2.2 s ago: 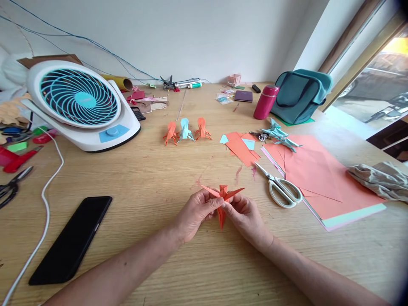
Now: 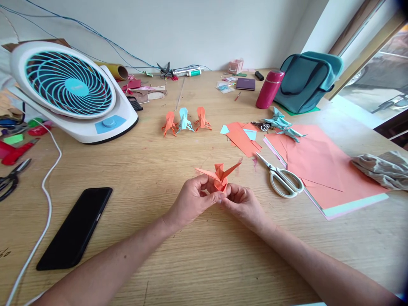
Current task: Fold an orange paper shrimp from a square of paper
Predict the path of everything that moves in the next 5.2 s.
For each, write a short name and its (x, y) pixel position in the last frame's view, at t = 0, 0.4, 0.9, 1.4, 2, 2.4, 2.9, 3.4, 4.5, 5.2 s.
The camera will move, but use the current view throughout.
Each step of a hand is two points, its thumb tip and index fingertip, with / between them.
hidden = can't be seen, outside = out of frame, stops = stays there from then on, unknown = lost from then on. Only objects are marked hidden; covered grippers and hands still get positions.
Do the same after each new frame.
partly folded orange paper shrimp: (220, 180) (210, 174) (212, 177) (215, 182) (213, 181) (209, 177) (212, 175) (203, 163) (190, 152) (190, 156)
white-handled scissors: (279, 176) (279, 176) (279, 176) (279, 176) (279, 176) (279, 176) (279, 176) (279, 176) (238, 191) (227, 216)
left hand: (228, 193)/(220, 192) (220, 184)/(213, 187) (222, 188)/(215, 190) (227, 192)/(220, 197) (226, 188)/(219, 195) (220, 184)/(213, 192) (225, 188)/(216, 195) (212, 176)/(204, 184) (198, 161)/(196, 167) (200, 166)/(198, 170)
right hand: (214, 201)/(224, 204) (217, 197)/(222, 206) (214, 200)/(221, 206) (215, 200)/(225, 208) (214, 200)/(224, 209) (216, 196)/(223, 207) (219, 195)/(228, 207) (246, 178)/(246, 179) (232, 201)/(235, 205) (221, 216)/(227, 232)

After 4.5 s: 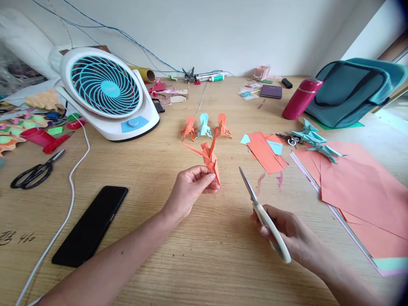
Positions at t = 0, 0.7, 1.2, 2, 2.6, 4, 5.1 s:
partly folded orange paper shrimp: (211, 163) (212, 169) (212, 169) (211, 169) (211, 168) (212, 171) (213, 173)
white-handled scissors: (263, 218) (252, 252) (252, 250) (251, 249) stops
left hand: (219, 175)/(215, 179) (222, 182)/(219, 186) (221, 182)/(219, 186) (220, 181)/(219, 186) (221, 181)/(218, 186) (225, 185)/(222, 190) (222, 186)/(222, 192)
right hand: (254, 227)/(256, 230) (244, 249)/(246, 265) (242, 250)/(248, 263) (240, 248)/(249, 264) (240, 247)/(252, 265) (241, 249)/(249, 265) (241, 250)/(246, 262)

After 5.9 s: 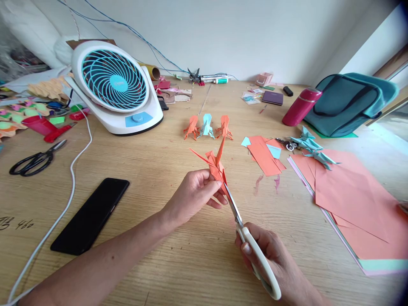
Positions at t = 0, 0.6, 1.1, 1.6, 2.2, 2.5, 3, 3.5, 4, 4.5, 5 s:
left hand: (225, 184)/(224, 191) (227, 189)/(227, 195) (227, 189)/(227, 195) (228, 189)/(228, 196) (230, 191)/(229, 197) (232, 189)/(228, 194) (230, 185)/(227, 193) stops

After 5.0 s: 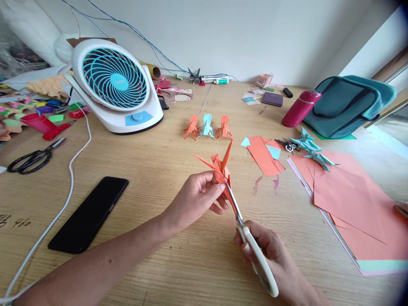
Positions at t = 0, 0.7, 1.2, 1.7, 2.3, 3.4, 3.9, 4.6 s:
partly folded orange paper shrimp: (221, 174) (221, 174) (222, 174) (219, 169) (238, 200) (236, 196) (244, 206) (242, 207)
white-handled scissors: (247, 240) (247, 239) (248, 239) (248, 241) (262, 206) stops
left hand: (229, 187)/(228, 194) (228, 186)/(226, 193) (230, 186)/(228, 192) (227, 179)/(225, 186) (238, 209)/(238, 217) (237, 197)/(230, 199) (244, 208)/(235, 209) (246, 210)/(242, 209)
right hand: (239, 243)/(242, 253) (240, 241)/(242, 253) (239, 243)/(240, 253) (240, 246)/(242, 254) (243, 224)/(245, 210) (243, 222)/(247, 209) (240, 227)/(250, 215) (240, 223)/(249, 208)

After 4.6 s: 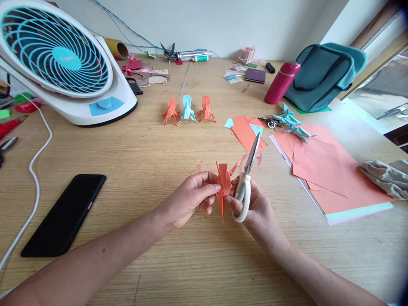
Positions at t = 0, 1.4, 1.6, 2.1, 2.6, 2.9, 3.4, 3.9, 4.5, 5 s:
partly folded orange paper shrimp: (224, 185) (200, 157) (199, 157) (198, 156) (200, 155) (201, 155) (198, 160) stops
white-handled scissors: (244, 181) (226, 213) stops
left hand: (227, 187)/(224, 187) (201, 159)/(198, 160) (201, 159)/(198, 160) (201, 159)/(199, 162) (201, 158)/(197, 165) (202, 157)/(200, 160) (200, 149)/(199, 164) (196, 148)/(192, 164) (195, 149)/(194, 166) (196, 152)/(193, 168)
right hand: (223, 200)/(232, 186) (220, 216)/(225, 227) (221, 218)/(226, 229) (219, 217)/(225, 228) (218, 217)/(222, 227) (219, 217)/(223, 227) (214, 219)/(224, 228) (218, 221)/(222, 230) stops

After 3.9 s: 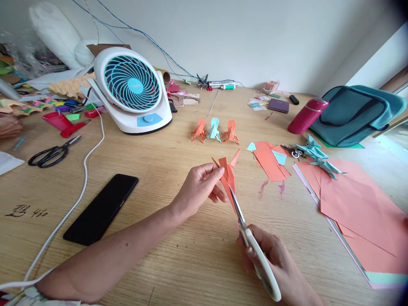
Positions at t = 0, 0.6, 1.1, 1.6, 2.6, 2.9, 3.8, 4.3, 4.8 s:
partly folded orange paper shrimp: (228, 178) (229, 178) (230, 179) (229, 179) (222, 171) (220, 168) (252, 226) (255, 217) (251, 218)
white-handled scissors: (249, 241) (251, 239) (250, 239) (250, 239) (249, 243) (261, 217) (294, 207) stops
left hand: (228, 169)/(222, 182) (227, 170)/(223, 185) (227, 172)/(223, 187) (228, 171)/(224, 185) (222, 163)/(216, 176) (221, 163)/(216, 171) (263, 236)/(261, 234) (257, 221)/(248, 223) (258, 226)/(248, 223)
right hand: (243, 246)/(242, 257) (243, 245)/(240, 254) (244, 243)/(241, 253) (243, 243)/(243, 256) (241, 246)/(246, 258) (261, 223)/(270, 231) (261, 224)/(256, 226) (259, 219)/(258, 224) (253, 222)/(255, 227)

